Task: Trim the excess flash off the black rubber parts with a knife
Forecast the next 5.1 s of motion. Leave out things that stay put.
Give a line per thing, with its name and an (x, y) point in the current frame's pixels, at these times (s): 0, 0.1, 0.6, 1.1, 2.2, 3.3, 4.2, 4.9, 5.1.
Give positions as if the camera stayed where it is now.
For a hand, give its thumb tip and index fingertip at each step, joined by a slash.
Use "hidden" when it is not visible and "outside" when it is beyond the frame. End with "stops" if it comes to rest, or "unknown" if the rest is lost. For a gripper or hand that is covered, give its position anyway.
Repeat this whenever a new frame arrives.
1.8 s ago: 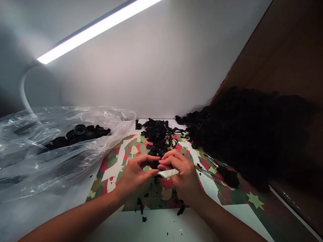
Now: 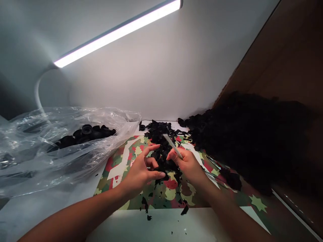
white-handled knife: (174, 147) (170, 153) (177, 147) (182, 152) (180, 150) (178, 155) (202, 145) (181, 154) (179, 156)
black rubber part: (160, 171) (159, 171) (162, 172) (159, 163) (158, 163) (160, 161) (155, 167) (159, 160) (159, 160)
left hand: (167, 176)/(160, 148) (165, 173)/(158, 146) (164, 174)/(156, 140) (159, 165)/(152, 139) (164, 170)/(159, 157) (161, 164)/(157, 160) (161, 162)/(164, 158) (162, 164)/(160, 155) (160, 162)/(158, 158)
right hand: (169, 149)/(170, 158) (162, 160)/(164, 165) (174, 149)/(179, 157) (168, 154)/(165, 164) (164, 156)/(165, 162) (161, 161)/(161, 157) (184, 151)/(185, 157) (165, 155)/(166, 168) (163, 157)/(164, 168)

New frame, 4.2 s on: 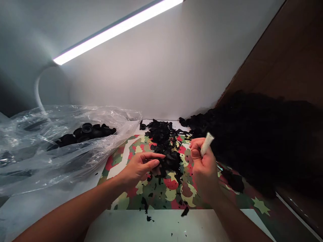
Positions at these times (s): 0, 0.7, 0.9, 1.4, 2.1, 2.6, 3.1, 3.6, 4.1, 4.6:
white-handled knife: (205, 146) (183, 155) (181, 157) (172, 168) (198, 141) (178, 154) (183, 152) (185, 158) (176, 147) (173, 150)
black rubber part: (156, 168) (160, 160) (160, 161) (158, 166) (158, 171) (160, 165) (161, 162) (153, 153) hidden hidden
left hand: (162, 163)/(166, 158) (163, 165)/(161, 156) (161, 163)/(159, 158) (162, 167)/(162, 163) (163, 170)/(163, 175) (162, 169)/(158, 161) (163, 168)/(158, 157) (153, 155)/(156, 150) (96, 119)/(93, 114) (162, 159)/(160, 152)
right hand: (186, 151)/(187, 158) (166, 156)/(167, 169) (165, 158)/(165, 169) (169, 164)/(165, 168) (181, 144)/(183, 152) (168, 161)/(168, 165) (167, 157)/(169, 168) (174, 153)/(171, 155) (175, 154)/(177, 155) (165, 155)/(168, 159)

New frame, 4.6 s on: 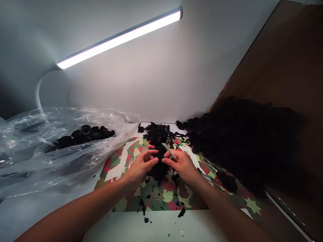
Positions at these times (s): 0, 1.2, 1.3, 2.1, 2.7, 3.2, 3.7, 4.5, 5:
white-handled knife: (170, 152) (171, 178) (170, 181) (180, 169) (174, 163) (189, 153) (188, 164) (179, 183) (186, 152)
black rubber part: (160, 156) (154, 157) (154, 157) (153, 154) (159, 160) (156, 155) (155, 154) (155, 156) (158, 159)
left hand: (160, 160)/(159, 154) (156, 157)/(151, 156) (157, 158)/(152, 157) (156, 155)/(148, 156) (160, 162)/(152, 159) (153, 152)/(152, 151) (153, 153)/(153, 158) (160, 159)/(155, 163) (157, 160)/(154, 165)
right hand: (163, 156)/(166, 161) (161, 161)/(157, 161) (163, 160)/(157, 161) (163, 157)/(162, 163) (173, 149)/(169, 152) (170, 149)/(172, 156) (168, 154)/(169, 161) (163, 162)/(161, 166) (176, 147)/(175, 153)

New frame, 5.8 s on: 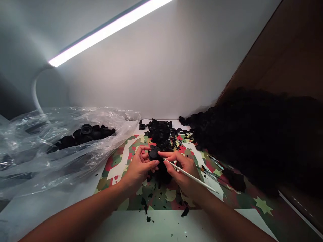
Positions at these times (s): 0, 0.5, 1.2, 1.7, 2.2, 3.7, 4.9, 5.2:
white-handled knife: (189, 175) (191, 177) (180, 166) (195, 168) (190, 173) (193, 172) (182, 186) (194, 169)
black rubber part: (154, 155) (154, 156) (155, 160) (153, 155) (155, 159) (156, 163) (157, 165) (159, 165)
left hand: (159, 160)/(154, 150) (160, 161)/(158, 152) (160, 164)/(157, 155) (158, 158)/(157, 152) (158, 161)/(153, 159) (160, 164)/(154, 164) (162, 168)/(156, 167) (163, 169)/(159, 166)
right hand: (165, 161)/(164, 166) (166, 163)/(166, 166) (171, 155)/(166, 157) (171, 153)/(173, 160) (166, 161)/(165, 164) (167, 159)/(168, 164) (165, 162)/(158, 162) (167, 157)/(168, 163)

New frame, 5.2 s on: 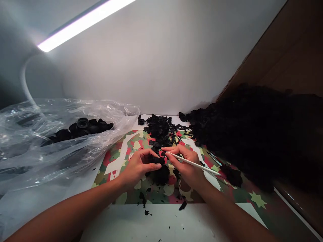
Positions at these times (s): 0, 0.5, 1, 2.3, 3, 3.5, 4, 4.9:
white-handled knife: (194, 165) (189, 176) (182, 189) (166, 177) (180, 195) (179, 179) (172, 183) (182, 185)
black rubber part: (158, 161) (154, 160) (152, 160) (155, 163) (154, 164) (152, 155) (153, 162) (154, 158)
left hand: (163, 165)/(158, 161) (161, 164)/(154, 164) (158, 167)/(154, 165) (160, 171)/(159, 161) (163, 171)/(157, 166) (157, 158)/(149, 154) (164, 168)/(157, 164) (162, 166)/(161, 154)
right hand: (167, 153)/(167, 159) (163, 163)/(164, 170) (162, 165)/(156, 167) (159, 166)/(162, 164) (163, 168)/(173, 178) (162, 162)/(165, 161) (162, 162)/(157, 163) (159, 160)/(162, 171)

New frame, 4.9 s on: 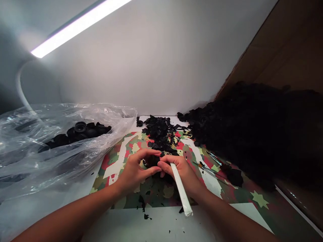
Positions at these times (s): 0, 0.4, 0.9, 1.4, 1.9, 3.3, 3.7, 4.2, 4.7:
white-handled knife: (180, 187) (191, 186) (173, 187) (172, 183) (167, 177) (164, 174) (167, 168) (176, 166) (160, 218)
black rubber part: (152, 161) (155, 162) (153, 160) (155, 161) (152, 165) (155, 166) (161, 163) (161, 177) (150, 154)
left hand: (161, 168)/(159, 156) (160, 169)/(155, 158) (159, 162)/(153, 160) (157, 165)/(160, 154) (159, 167)/(162, 161) (154, 163)/(156, 162) (157, 164)/(156, 164) (154, 168)/(155, 176) (154, 157)/(150, 151)
right hand: (157, 162)/(160, 174) (161, 160)/(163, 172) (156, 166)/(157, 168) (158, 161)/(158, 162) (159, 161)/(156, 162) (167, 164)/(156, 165) (166, 155)/(168, 159) (178, 146)/(179, 148) (169, 152)/(169, 157)

